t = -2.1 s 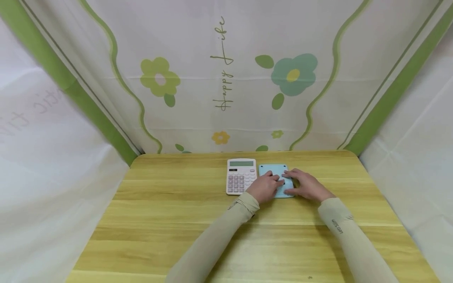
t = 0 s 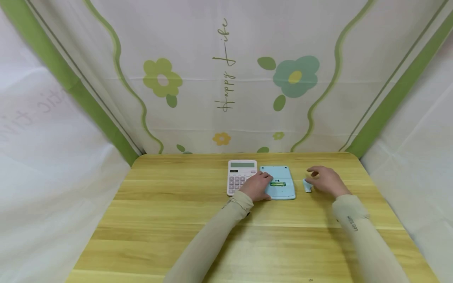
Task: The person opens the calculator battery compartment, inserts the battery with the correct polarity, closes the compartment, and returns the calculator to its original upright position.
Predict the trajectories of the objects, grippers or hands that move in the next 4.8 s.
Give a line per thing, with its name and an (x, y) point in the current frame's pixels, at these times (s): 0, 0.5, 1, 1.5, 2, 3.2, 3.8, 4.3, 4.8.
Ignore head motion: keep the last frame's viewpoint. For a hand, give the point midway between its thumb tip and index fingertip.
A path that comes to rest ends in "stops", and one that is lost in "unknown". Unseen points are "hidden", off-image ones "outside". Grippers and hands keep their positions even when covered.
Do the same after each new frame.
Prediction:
light blue battery cover: (307, 186) (306, 184) (306, 185) (302, 185) (294, 180) (294, 178) (295, 181) (291, 178) (287, 178)
right hand: (307, 176) (306, 185) (306, 187) (304, 181) (296, 175) (295, 171) (296, 176) (293, 175) (290, 173)

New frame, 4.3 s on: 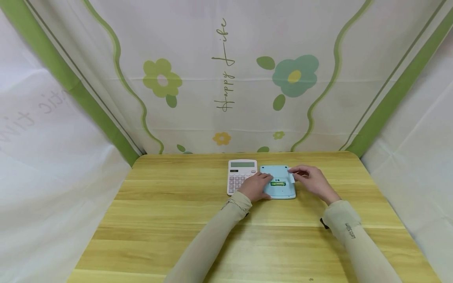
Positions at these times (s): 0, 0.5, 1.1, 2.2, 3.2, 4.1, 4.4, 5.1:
light blue battery cover: (291, 178) (287, 177) (279, 180) (278, 182) stops
right hand: (293, 174) (289, 173) (280, 177) (277, 179) (277, 182) stops

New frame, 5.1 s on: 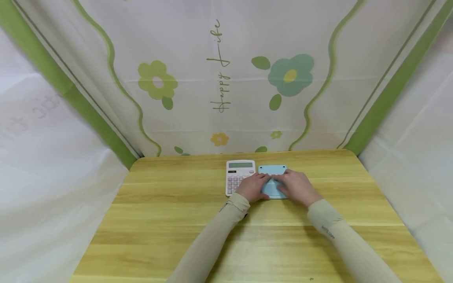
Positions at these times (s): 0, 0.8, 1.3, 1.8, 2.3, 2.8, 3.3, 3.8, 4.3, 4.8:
right hand: (276, 183) (275, 182) (274, 181) (276, 184) (277, 186) (283, 181) (287, 179) stops

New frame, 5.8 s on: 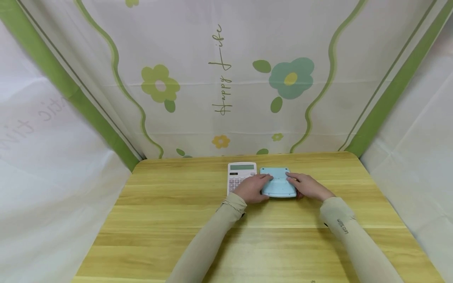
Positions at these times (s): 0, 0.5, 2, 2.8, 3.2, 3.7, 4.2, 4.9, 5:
light blue calculator: (278, 182) (279, 180) (279, 171) (277, 177) (278, 176) (278, 180) stops
left hand: (272, 188) (274, 183) (272, 164) (266, 163) (264, 162) (264, 166) (266, 169) (267, 175) (267, 177)
right hand: (288, 177) (291, 172) (292, 172) (292, 178) (292, 177) (292, 177) (293, 186) stops

